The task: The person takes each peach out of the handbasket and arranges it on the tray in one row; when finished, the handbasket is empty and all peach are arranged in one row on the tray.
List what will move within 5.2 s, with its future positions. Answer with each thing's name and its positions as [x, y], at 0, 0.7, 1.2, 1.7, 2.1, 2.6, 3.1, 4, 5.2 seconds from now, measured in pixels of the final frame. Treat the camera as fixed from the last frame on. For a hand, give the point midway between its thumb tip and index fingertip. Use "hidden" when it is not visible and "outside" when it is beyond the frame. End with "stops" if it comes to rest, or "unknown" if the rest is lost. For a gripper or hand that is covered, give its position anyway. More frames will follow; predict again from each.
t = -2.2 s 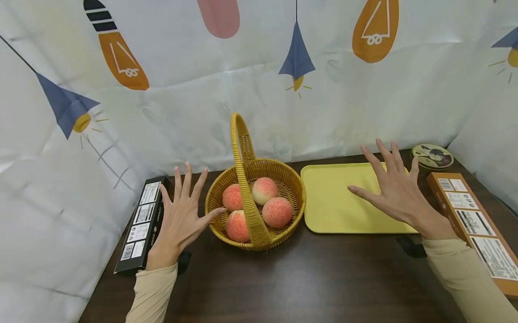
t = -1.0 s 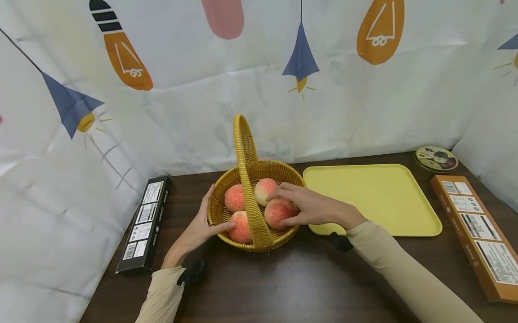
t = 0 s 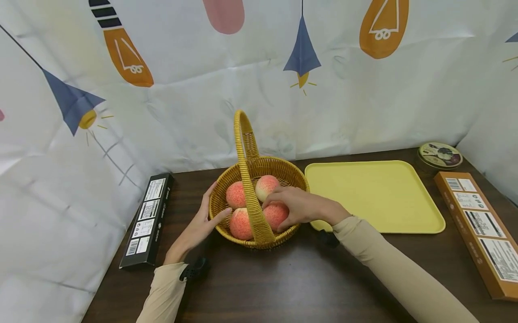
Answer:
pink-red peach: [275, 216] [318, 168] [324, 174] [326, 176] [326, 181] [322, 178] stops
right hand: [262, 223] [306, 173] [312, 176] [313, 178] [313, 184] [308, 181] [306, 174] [304, 180] [266, 182]

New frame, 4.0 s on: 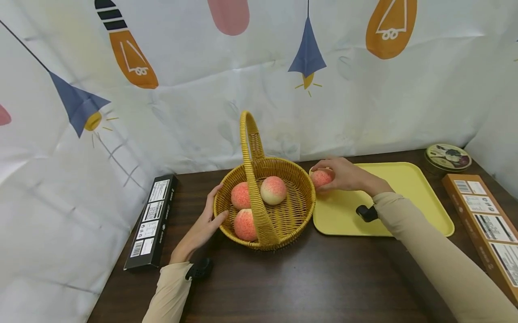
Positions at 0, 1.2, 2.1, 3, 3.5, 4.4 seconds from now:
pale yellow and pink peach: [274, 190] [274, 190] [273, 200] [320, 160] [360, 167] [354, 179]
right hand: [308, 182] [271, 184] [258, 203] [310, 162] [350, 167] [341, 173]

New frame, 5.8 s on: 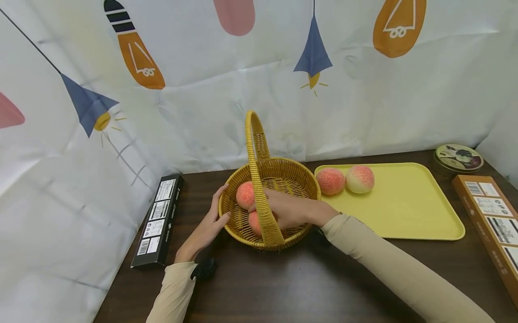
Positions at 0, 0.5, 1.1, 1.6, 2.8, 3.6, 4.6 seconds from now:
large pink and yellow peach: [261, 221] [269, 216] [295, 196] [385, 161] [392, 180] stops
right hand: [247, 228] [253, 227] [280, 201] [377, 160] [381, 178] [267, 167] [236, 200]

